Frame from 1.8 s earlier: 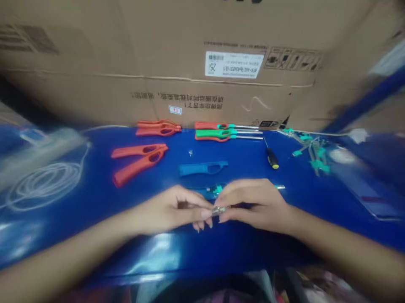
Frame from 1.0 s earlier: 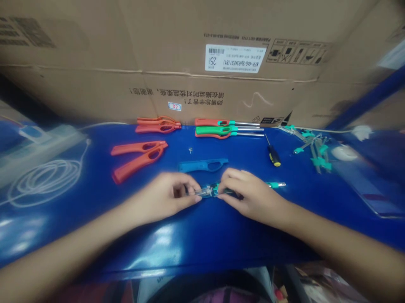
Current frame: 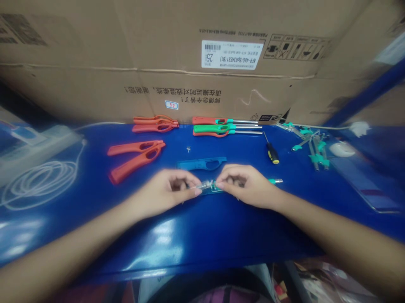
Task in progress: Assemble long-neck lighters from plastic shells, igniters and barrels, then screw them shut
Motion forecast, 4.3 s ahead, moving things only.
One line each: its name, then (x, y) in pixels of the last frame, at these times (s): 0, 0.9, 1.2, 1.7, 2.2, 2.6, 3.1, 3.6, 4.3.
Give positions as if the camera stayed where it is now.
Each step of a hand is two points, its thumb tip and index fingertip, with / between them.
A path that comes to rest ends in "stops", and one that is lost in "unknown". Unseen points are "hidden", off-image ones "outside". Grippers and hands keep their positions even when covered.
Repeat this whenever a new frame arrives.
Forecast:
left hand: (204, 192)/(202, 188) (204, 194)/(202, 190) (204, 192)/(202, 189) (206, 192)/(204, 189) (205, 193)/(206, 188) (205, 193)/(206, 188) (206, 192)/(205, 188) (207, 192)/(211, 188) (208, 192)/(211, 186)

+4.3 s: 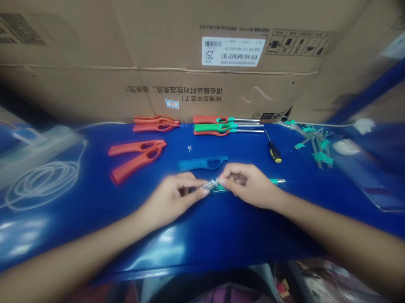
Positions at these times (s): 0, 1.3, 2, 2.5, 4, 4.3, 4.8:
small clear lighter fuel insert: (208, 186) (208, 184) (208, 186) (209, 184) (198, 191) stops
left hand: (209, 191)/(212, 186) (210, 189)/(211, 183) (209, 193)/(212, 184) (210, 191)/(211, 184) (197, 195)/(198, 193) (195, 196)/(199, 190) (194, 194)/(200, 195)
right hand: (217, 182)/(222, 186) (217, 181)/(221, 183) (217, 183)/(223, 186) (217, 182)/(220, 184) (220, 180)/(217, 181) (223, 189)/(209, 184) (223, 205)/(206, 191)

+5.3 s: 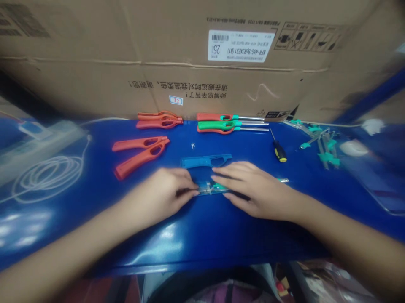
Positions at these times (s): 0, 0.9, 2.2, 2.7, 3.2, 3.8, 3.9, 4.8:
blue lighter body with metal barrel: (220, 188) (221, 186) (223, 184) (224, 185) (223, 187) (222, 186) (222, 186) (222, 173)
blue plastic shell half: (206, 161) (206, 161) (213, 167) (216, 172) (216, 183) (214, 183) (213, 183) (214, 171)
left hand: (197, 191)/(202, 193) (206, 196)/(219, 191) (208, 196)/(221, 192) (200, 184)/(210, 171) (203, 195)/(211, 182) (200, 195)/(206, 184) (196, 194)/(206, 182) (201, 182)/(205, 169)
right hand: (228, 195)/(213, 183) (230, 188)/(231, 192) (233, 169)/(228, 169) (231, 169)/(228, 168) (227, 189)/(220, 177) (224, 191)/(219, 177) (225, 191)/(217, 177) (232, 175)/(231, 171)

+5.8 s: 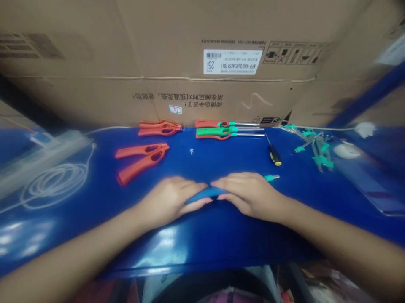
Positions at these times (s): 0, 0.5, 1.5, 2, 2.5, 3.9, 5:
blue lighter body with metal barrel: (215, 194) (217, 182) (211, 169) (214, 184) (213, 189) (220, 180) (211, 182)
blue plastic shell half: (208, 193) (209, 181) (201, 170) (202, 183) (201, 189) (208, 179) (205, 182)
black and yellow screwdriver: hidden hidden hidden hidden hidden (265, 136) (217, 168)
left hand: (208, 203)/(209, 190) (202, 192)/(205, 180) (194, 180)/(195, 171) (207, 190)/(200, 202) (204, 198)/(200, 203) (197, 186)/(199, 174) (203, 193)/(203, 179)
right hand: (220, 196)/(212, 188) (228, 183)/(227, 179) (245, 161)/(243, 162) (228, 185)/(223, 181) (228, 190)/(223, 187) (243, 156)/(254, 159) (220, 176)/(216, 163)

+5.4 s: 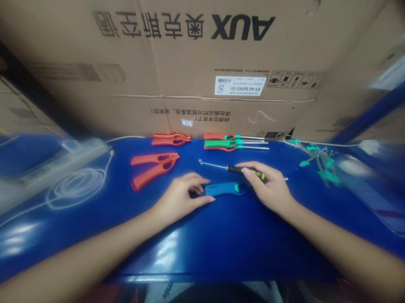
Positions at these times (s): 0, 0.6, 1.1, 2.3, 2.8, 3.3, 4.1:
blue lighter body with metal barrel: (228, 189) (230, 187) (230, 187) (230, 187) (230, 187) (230, 187) (229, 198)
blue plastic shell half: (222, 189) (225, 186) (225, 186) (225, 186) (225, 186) (225, 186) (223, 198)
black and yellow screwdriver: (239, 170) (242, 174) (241, 178) (251, 176) (251, 173) (252, 164) (239, 171)
tiny silver screw: (201, 163) (201, 171) (203, 177) (209, 183) (208, 179) (211, 182) (211, 197)
left hand: (214, 198)/(213, 184) (202, 171)/(209, 176) (204, 174)/(207, 177) (210, 184)/(210, 188) (208, 181)/(209, 183) (212, 189)/(212, 185) (217, 207)/(221, 193)
right hand: (244, 169)/(236, 168) (251, 170)/(242, 171) (248, 173)/(240, 176) (262, 170)/(253, 173) (262, 160)/(258, 167) (257, 161)/(263, 144) (236, 174)/(240, 146)

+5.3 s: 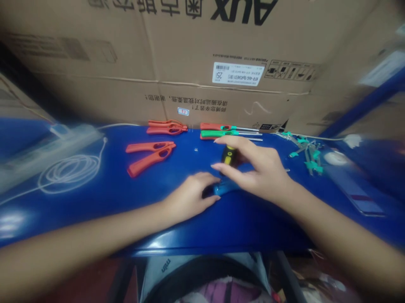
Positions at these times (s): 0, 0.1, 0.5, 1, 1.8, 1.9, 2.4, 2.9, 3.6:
blue lighter body with metal barrel: (225, 189) (226, 188) (232, 185) (232, 185) (230, 186) (234, 184) stops
blue plastic shell half: (221, 189) (222, 189) (227, 186) stops
black and yellow screwdriver: (229, 157) (230, 155) (240, 157) (239, 157) (244, 164) (239, 159) (240, 160) (238, 157) (239, 161)
right hand: (216, 167)/(215, 146) (217, 164)/(217, 142) (234, 165)/(229, 137) (231, 165)/(232, 137) (231, 170)/(228, 147) (240, 163)/(230, 134) (232, 167)/(228, 147) (243, 157)/(230, 134) (239, 164)/(228, 145)

